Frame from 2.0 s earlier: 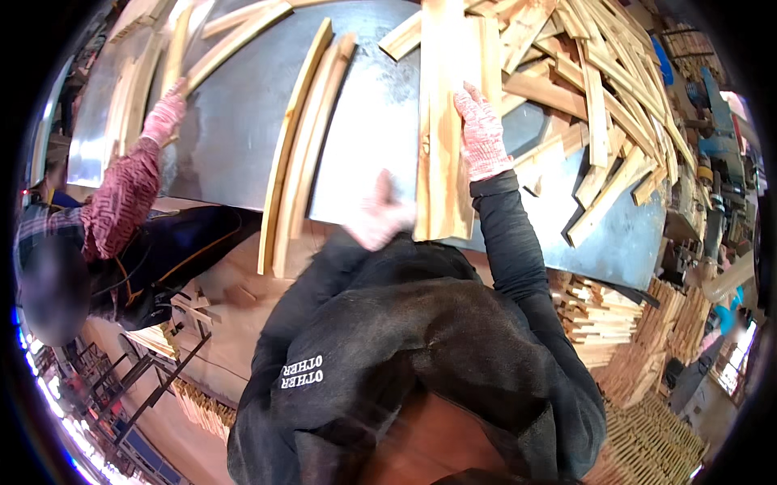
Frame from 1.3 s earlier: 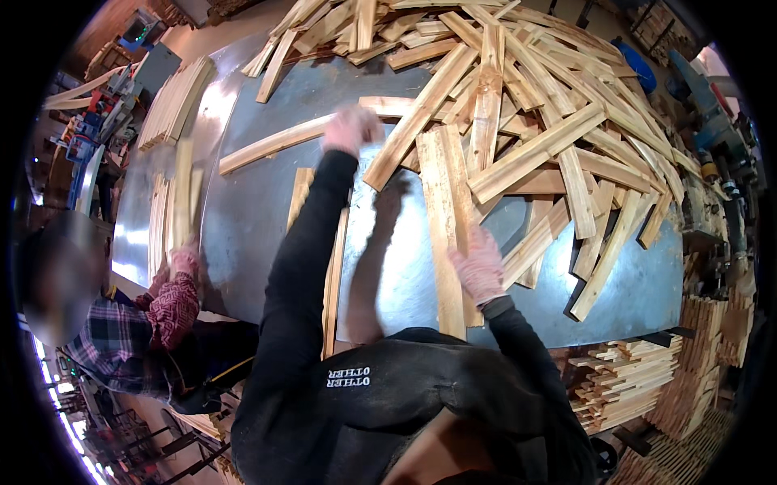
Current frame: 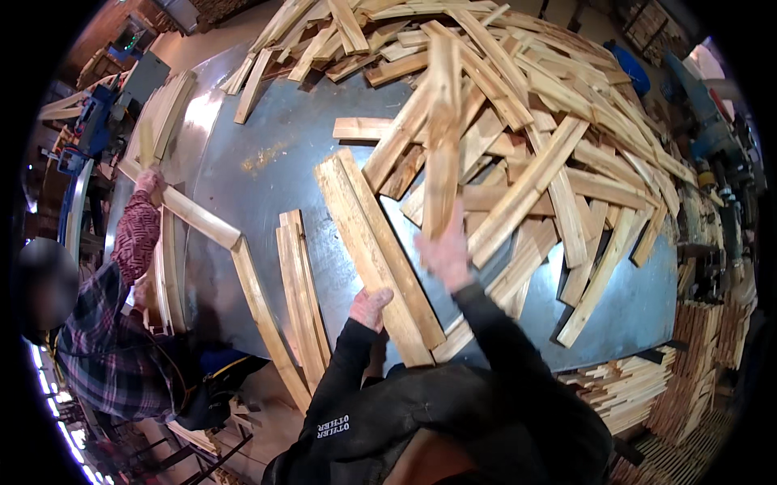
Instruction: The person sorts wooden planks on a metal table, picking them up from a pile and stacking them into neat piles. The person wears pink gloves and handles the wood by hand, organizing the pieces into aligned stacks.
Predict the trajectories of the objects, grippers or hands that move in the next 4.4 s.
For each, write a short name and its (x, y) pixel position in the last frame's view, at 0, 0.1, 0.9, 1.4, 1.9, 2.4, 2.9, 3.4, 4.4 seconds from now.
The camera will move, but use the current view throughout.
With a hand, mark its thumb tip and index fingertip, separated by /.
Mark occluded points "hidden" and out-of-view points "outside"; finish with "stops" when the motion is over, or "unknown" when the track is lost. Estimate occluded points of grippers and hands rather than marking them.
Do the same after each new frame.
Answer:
bundle of wide wooden planks: (376, 249) (373, 257) (332, 246) (402, 262) (419, 284) (409, 278) (393, 268) (333, 266) (345, 287)
brown-streaked wooden plank: (443, 131) (385, 129) (398, 195) (403, 271) hidden hidden hidden hidden hidden
pale wooden plank: (528, 192) (528, 192) (528, 192) (556, 196) (444, 300) hidden hidden hidden hidden
reddish wooden plank: hidden hidden hidden hidden (511, 109) (511, 109) (343, 118) (373, 188) (341, 225)
left hand: (388, 291)/(387, 277) (385, 296)/(383, 282) (340, 269)/(340, 259) (413, 277)/(407, 265) (435, 296)/(438, 288) (431, 300)/(428, 291) (427, 296)/(418, 292) (346, 301)/(313, 292) (312, 323)/(294, 310)
right hand: (419, 239)/(462, 198) (391, 239)/(428, 182) (408, 218)/(402, 207) (521, 234)/(555, 213) (489, 271)/(501, 242) (545, 256)/(553, 214) (405, 124)/(402, 109) (420, 232)/(410, 242) (345, 306)/(363, 296)

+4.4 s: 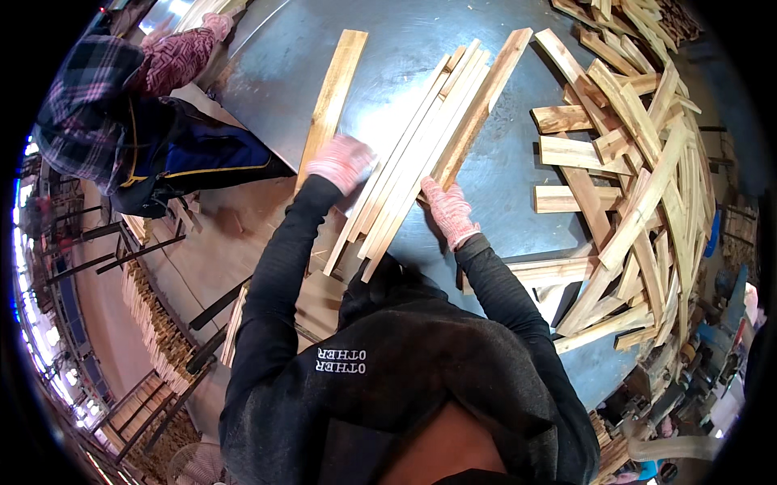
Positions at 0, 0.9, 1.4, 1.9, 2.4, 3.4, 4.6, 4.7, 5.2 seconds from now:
small bundle of wooden planks: (396, 143) (382, 159) (382, 159) (382, 159) (382, 159) hidden hidden hidden hidden
yellowish wooden plank: (328, 112) (353, 140) (320, 116) (315, 143) (315, 143) hidden hidden hidden hidden
reddish wooden plank: (482, 107) (477, 132) (480, 145) (485, 133) (242, 403) hidden hidden hidden hidden
knotty wooden plank: hidden hidden hidden hidden hidden (535, 309) (511, 276) (503, 265) (482, 220)
yellowish wooden plank: hidden hidden hidden hidden hidden hidden (588, 168) (578, 183) (508, 236)
tan wooden plank: hidden hidden hidden hidden hidden hidden (594, 97) (594, 97) (567, 100)
left hand: (370, 166)/(354, 141) (351, 133)/(347, 131) (348, 121)/(322, 99) (443, 250)/(432, 200) (285, 364)/(265, 377) (478, 305)/(483, 287) (462, 293)/(461, 274) (460, 285)/(459, 268) (464, 281)/(465, 264)
right hand: (424, 177)/(435, 180) (445, 204)/(449, 200) (456, 235)/(458, 230) (432, 287)/(432, 254) (469, 225)/(478, 204) (500, 301)/(514, 290) (538, 205)/(571, 186) (528, 211)/(555, 189) (546, 131)/(551, 94)

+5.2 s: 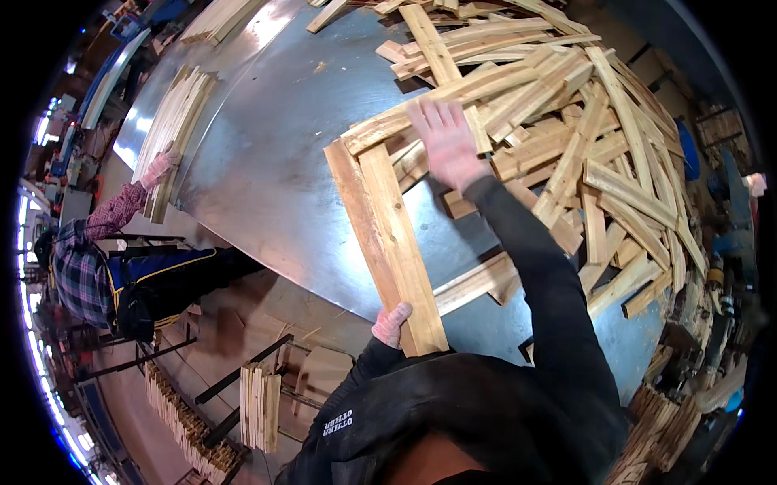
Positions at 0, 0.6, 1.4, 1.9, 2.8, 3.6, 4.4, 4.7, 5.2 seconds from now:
knotty wooden plank: (368, 236) (294, 205) (265, 208) stops
yellowish wooden plank: (401, 242) (296, 203) (297, 175) (297, 175) (297, 175) (297, 175) hidden hidden hidden
tan wooden plank: (439, 103) (499, 107) (398, 189) (353, 215) (333, 283) (388, 235) (287, 202) (292, 213) (292, 213)
pale wooden plank: (437, 61) (437, 61) (437, 61) (456, 83) hidden hidden hidden hidden hidden
long wooden planks: hidden hidden hidden hidden (614, 139) (535, 253) (567, 271) (510, 278) (613, 263)
tan wooden plank: hidden hidden hidden hidden hidden hidden hidden (462, 231) (453, 211)
left hand: (407, 305)/(412, 292) (322, 279)/(289, 271) (346, 226)/(337, 215) (354, 294)/(337, 289) (334, 358)/(321, 347) (369, 308)/(353, 297) (328, 230)/(302, 211) (460, 233)/(479, 214) (457, 228)/(449, 218)
right hand: (431, 140)/(414, 105) (501, 59)/(484, 53) (400, 163)/(387, 128) (469, 149)/(477, 135) (557, 175)/(600, 186) (538, 358)/(566, 337) (573, 423)/(576, 410) (567, 430)/(550, 398) (610, 366)/(599, 310)

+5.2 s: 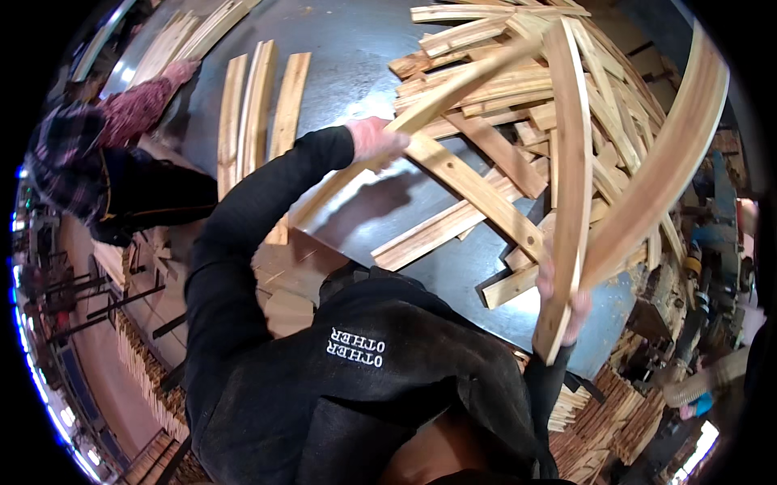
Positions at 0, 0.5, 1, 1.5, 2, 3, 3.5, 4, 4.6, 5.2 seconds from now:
long wooden planks: (573, 182) (420, 153) (403, 164) (392, 151) (333, 151) (377, 145) (342, 142) (325, 120) (349, 112) (372, 119)
tan wooden plank: (407, 124) (392, 174) (356, 154) (278, 147) (303, 161) (251, 115) (264, 96) stops
pale wooden plank: hidden hidden hidden hidden hidden (467, 80) (422, 74) (393, 83) (347, 106) (365, 111)
light wooden plank: hidden hidden hidden hidden hidden (468, 23) (468, 23) (468, 23) (450, 10) hidden
left hand: (409, 140)/(406, 138) (395, 151)/(411, 157) (385, 159)/(376, 168) (312, 156)/(290, 148) (325, 151)/(337, 144) (301, 153)/(282, 134) (358, 196)/(355, 190) (351, 164)/(343, 160) (360, 173)/(356, 166) (378, 159)/(375, 157)
right hand: (575, 293)/(561, 237) (432, 225)/(422, 215) (407, 229)/(411, 213) (402, 214)/(408, 195) (361, 208)/(362, 189) (390, 208)/(395, 180) (467, 105)/(476, 68) (427, 88)/(398, 104) (487, 65)/(511, 52) (478, 130)/(527, 138)

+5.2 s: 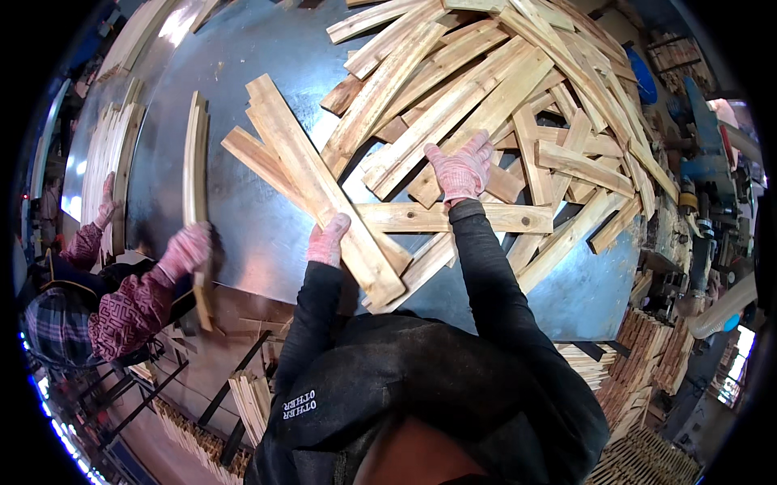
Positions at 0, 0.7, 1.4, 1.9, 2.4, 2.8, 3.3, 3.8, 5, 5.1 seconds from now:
long wooden planks: (318, 194) (244, 200) (246, 184) (246, 184) (246, 184) (246, 184) hidden hidden hidden hidden
orange-toned wooden plank: (486, 121) (439, 124) (187, 188) (371, 203) (383, 257) (223, 188) (218, 206) hidden hidden hidden
tan wooden plank: hidden hidden (478, 29) (458, 67) (385, 230) (234, 186) (228, 204) hidden hidden hidden
golden wooden plank: hidden hidden hidden (492, 140) (492, 140) (365, 198) (390, 206) (386, 220) (381, 227) (372, 231)
bunch of pale wooden planks: hidden hidden hidden hidden (351, 118) (351, 118) (347, 115) (405, 105) (391, 186) (395, 189)
left hand: (341, 216)/(338, 210) (266, 262)/(231, 255) (199, 259)/(189, 260) (289, 192)/(294, 182) (317, 275)/(314, 253) (224, 245)/(202, 219) (333, 172)/(319, 137) (401, 169)/(369, 138) (363, 282)/(331, 241) (358, 282)/(324, 240)
right hand: (433, 147)/(487, 137) (455, 177)/(460, 159) (457, 87)/(484, 78) (528, 152)/(527, 131) (540, 142)/(533, 118) (460, 179)/(445, 138) (483, 206)/(470, 164) (480, 234)/(470, 192) (403, 262)/(395, 256) (382, 275)/(383, 261)

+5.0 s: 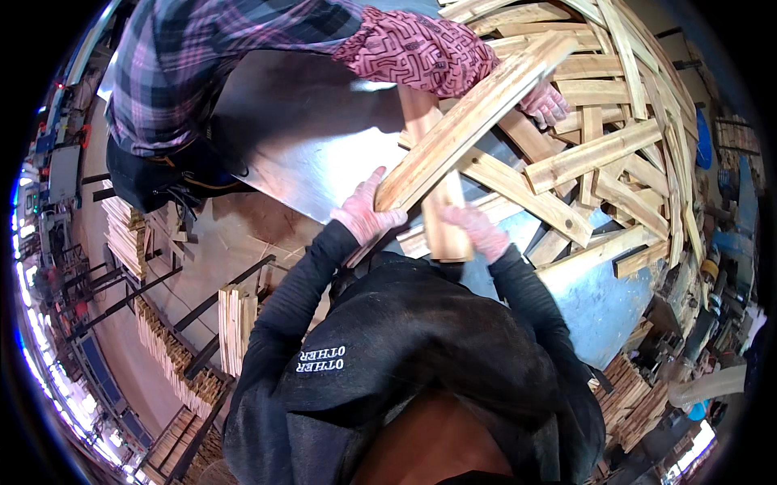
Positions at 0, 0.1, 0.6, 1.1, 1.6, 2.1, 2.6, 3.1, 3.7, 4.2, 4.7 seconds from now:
golden wooden plank: (435, 170) (424, 172) (379, 170) (371, 158) (354, 139) (371, 140) (415, 143) (471, 101) (603, 408) (537, 406) (542, 407)
bunch of pale wooden planks: (461, 131) (463, 135) (376, 152) (327, 183) (334, 140) (349, 141) (346, 122) (320, 136) (320, 136) hidden hidden
left hand: (399, 217)/(379, 168) (394, 217)/(371, 165) (353, 283)/(334, 237) (334, 269)/(326, 254) (347, 199)/(329, 178) (354, 184)/(341, 176) (346, 192)/(323, 171) (396, 199)/(371, 157) (407, 205)/(411, 179) (426, 210)/(428, 187) (435, 215)/(441, 191)
right hand: (446, 210)/(438, 204) (421, 217)/(422, 206) (359, 247)/(372, 214) (355, 250)/(389, 207) (435, 178)/(449, 134) (346, 213)/(381, 162) (424, 192)/(404, 181) (447, 226)/(487, 189) (568, 392)/(575, 406) (520, 396)/(522, 400) (533, 405)/(518, 415)

